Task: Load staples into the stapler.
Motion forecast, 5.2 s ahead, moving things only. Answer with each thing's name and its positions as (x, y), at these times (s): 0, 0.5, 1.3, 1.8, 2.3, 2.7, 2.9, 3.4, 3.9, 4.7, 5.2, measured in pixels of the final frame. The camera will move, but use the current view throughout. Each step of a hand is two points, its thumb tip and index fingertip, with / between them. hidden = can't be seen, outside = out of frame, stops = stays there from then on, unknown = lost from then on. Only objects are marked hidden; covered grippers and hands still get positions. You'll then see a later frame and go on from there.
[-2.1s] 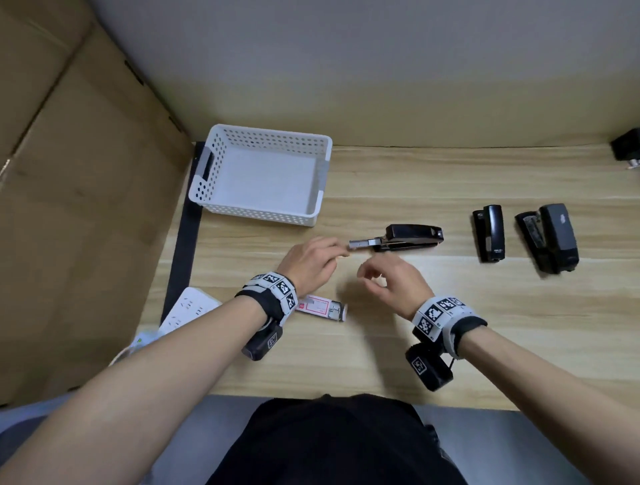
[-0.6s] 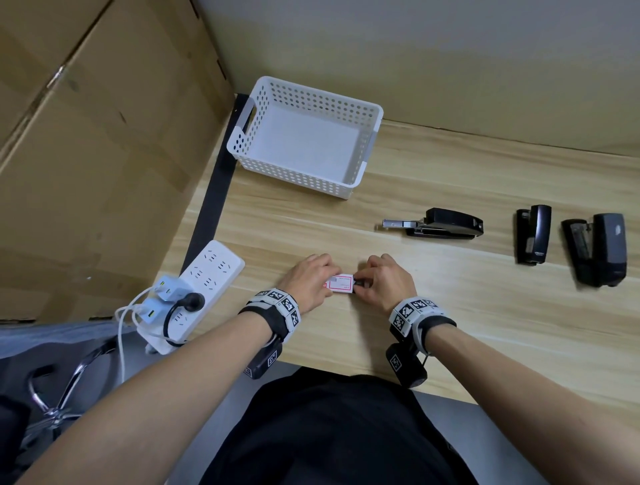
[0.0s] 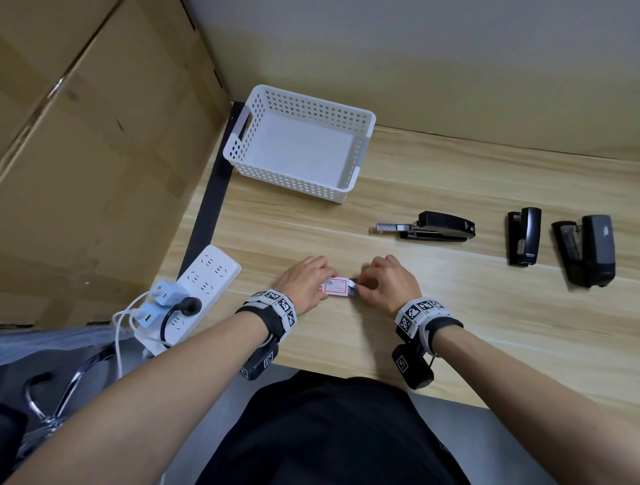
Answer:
short strip of staples: hidden hidden (371, 271) (379, 259) (385, 256) (380, 256) (380, 251) (380, 245) (385, 244) hidden hidden
left hand: (330, 292)/(337, 275) (330, 293)/(336, 274) (346, 278)/(343, 268) (376, 264)/(379, 250) (387, 254)/(377, 255) (380, 248)/(372, 253) (377, 244)/(373, 251) (375, 238)/(373, 246) (380, 251)/(385, 239) (388, 223)/(382, 224) (394, 225)/(388, 224)
right hand: (355, 286)/(359, 284) (352, 283)/(357, 281) (374, 281)/(380, 280) (401, 272)/(398, 271) (413, 268)/(409, 269) (391, 262)/(393, 261) (381, 255)/(385, 257) (383, 249)/(387, 248) (390, 248)/(388, 249) (440, 232)/(439, 220) (432, 239)/(431, 214)

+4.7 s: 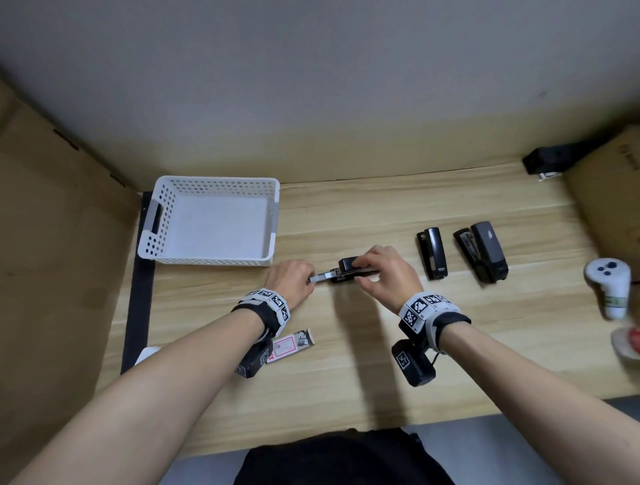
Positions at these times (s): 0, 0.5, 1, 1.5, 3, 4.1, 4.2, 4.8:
left hand: (315, 277)/(311, 279) (322, 275)/(317, 275) (312, 286)/(318, 280) (288, 278)/(302, 267) (279, 351)/(289, 334) (286, 312)/(291, 308) (287, 312)/(293, 309) (298, 314)/(293, 310)
right hand: (357, 279)/(354, 268) (357, 281)/(350, 257) (352, 277)/(349, 260) (344, 275)/(341, 255) (304, 328)/(305, 332) (317, 315)/(325, 304) (318, 320)/(327, 304) (319, 305)/(316, 301)

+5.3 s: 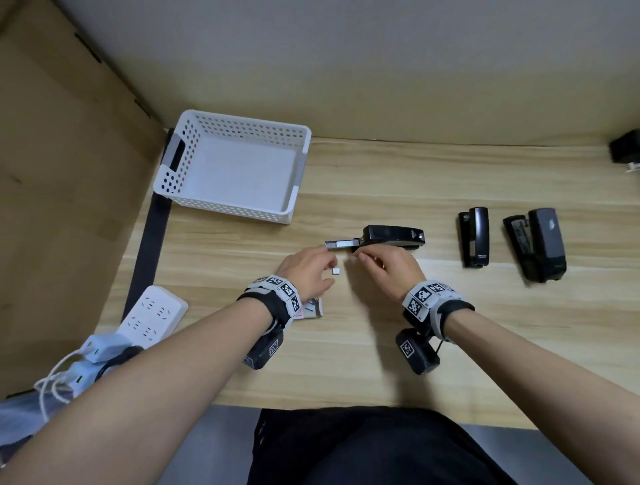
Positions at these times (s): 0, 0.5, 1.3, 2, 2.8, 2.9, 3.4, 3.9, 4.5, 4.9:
black stapler with slide-out tray: (390, 237) (374, 240) (381, 240) (378, 238) (375, 240) (374, 240) (374, 238) (375, 237) (376, 238) (371, 240)
short strip of staples: (336, 271) (341, 256) hidden hidden hidden hidden hidden hidden hidden hidden
left hand: (335, 277)/(335, 265) (342, 255)/(341, 253) (333, 242)/(332, 242) (320, 254)/(321, 244) (320, 244)/(324, 234) (319, 243)/(325, 234) (343, 249)/(347, 229) (354, 254)/(356, 230) (361, 254)/(356, 231) (324, 249)/(328, 237)
right hand: (362, 256)/(356, 257) (384, 233)/(376, 232) (375, 254)/(379, 225) (378, 246)/(379, 226) (376, 248)/(376, 233) stops

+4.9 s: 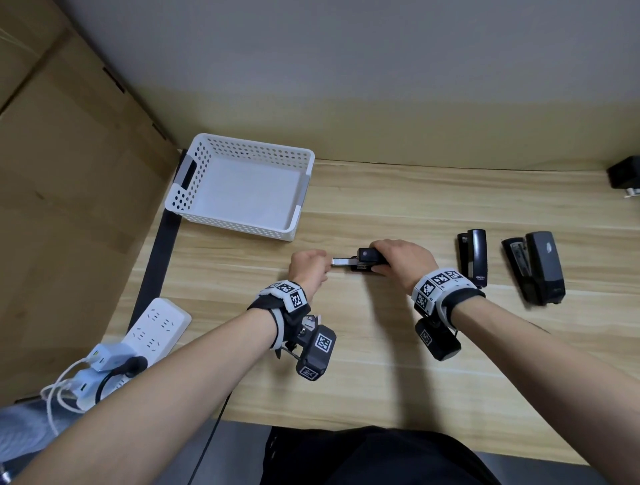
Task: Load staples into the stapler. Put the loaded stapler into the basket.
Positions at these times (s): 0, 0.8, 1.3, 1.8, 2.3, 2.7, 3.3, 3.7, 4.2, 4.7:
black stapler with slide-out tray: (371, 259) (373, 259) (377, 258) (375, 260) (380, 261) (391, 263) (378, 263) (380, 262) (345, 268) (301, 248)
left hand: (324, 266)/(328, 256) (344, 276)/(353, 258) (332, 259)/(340, 247) (349, 258)/(359, 251) (368, 254)/(356, 251) (365, 256)/(354, 252) (352, 236)/(348, 249) (338, 247)/(346, 245) (326, 274)/(333, 255) (271, 245)/(275, 234)
right hand: (373, 265)/(373, 250) (372, 269)/(369, 252) (375, 268)/(371, 250) (373, 269)/(368, 246) (374, 268)/(368, 240) (405, 268)/(409, 245) (396, 270)/(401, 252) (397, 269)/(402, 252) (355, 277)/(357, 261) (329, 238)/(330, 242)

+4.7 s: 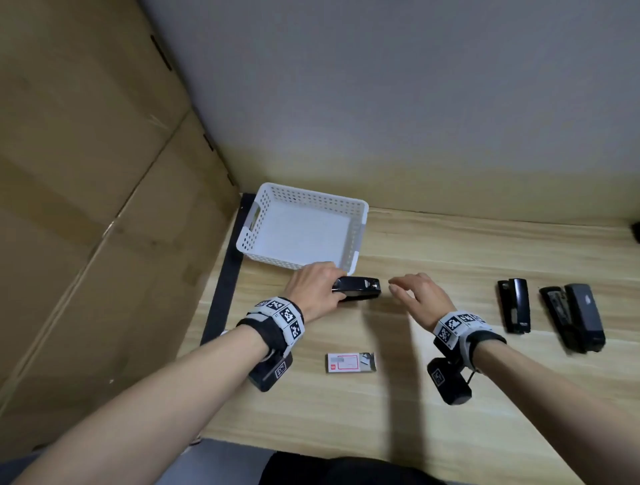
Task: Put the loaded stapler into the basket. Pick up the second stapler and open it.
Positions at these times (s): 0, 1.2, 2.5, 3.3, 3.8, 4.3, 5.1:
black stapler with slide-out tray: (353, 288) (286, 207) (262, 216) stops
small glossy black stapler: (514, 305) (514, 305) (454, 290) (391, 286) (385, 284) (374, 286) (396, 308)
white perforated plastic basket: (303, 229) (303, 229) (303, 229) (298, 224) (287, 219) stops
left hand: (345, 291)/(346, 280) (278, 214)/(274, 210) (407, 285)/(413, 273) (322, 263)/(317, 267) (317, 257)/(310, 261) (367, 292)/(365, 271) (352, 312)/(347, 304)
right hand: (392, 285)/(389, 288) (363, 245)/(359, 250) (469, 300)/(458, 281) (406, 290)/(391, 276) (399, 289)/(385, 275) (388, 291)/(384, 270) (436, 315)/(430, 298)

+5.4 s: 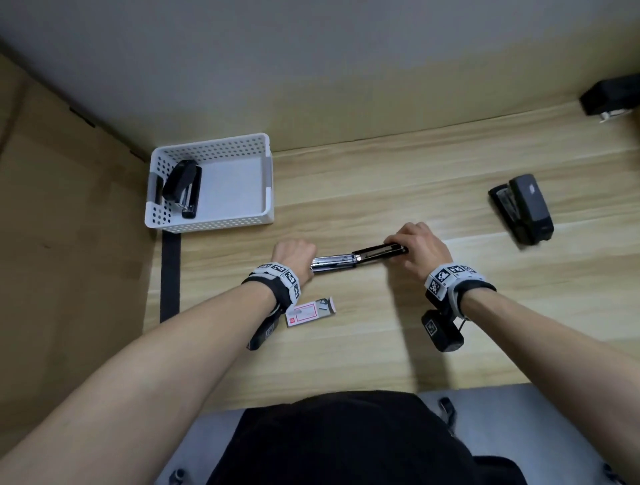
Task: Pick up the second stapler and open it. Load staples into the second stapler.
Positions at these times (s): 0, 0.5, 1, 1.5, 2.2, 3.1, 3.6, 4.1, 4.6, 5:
pink and white staple box: (310, 312) (310, 312) (307, 313) (296, 317) (299, 319) (316, 308) stops
short strip of staples: hidden hidden hidden hidden (353, 309) (364, 310) hidden hidden hidden (342, 268)
left hand: (310, 269)/(304, 263) (310, 273)/(308, 262) (301, 325)/(298, 309) (289, 318)/(292, 306) (286, 319)/(290, 307) (367, 308)/(354, 300) (343, 257)/(331, 259) (344, 265)/(331, 264) (349, 265)/(334, 265) (339, 273)/(334, 266)
right hand: (395, 259)/(386, 242) (382, 272)/(379, 248) (317, 309)/(323, 305) (319, 307)/(319, 308) (348, 298)/(355, 295) (402, 282)/(397, 276) (378, 253)/(378, 252) (372, 261)/(374, 253) (367, 270)/(368, 254) (368, 271)/(368, 256)

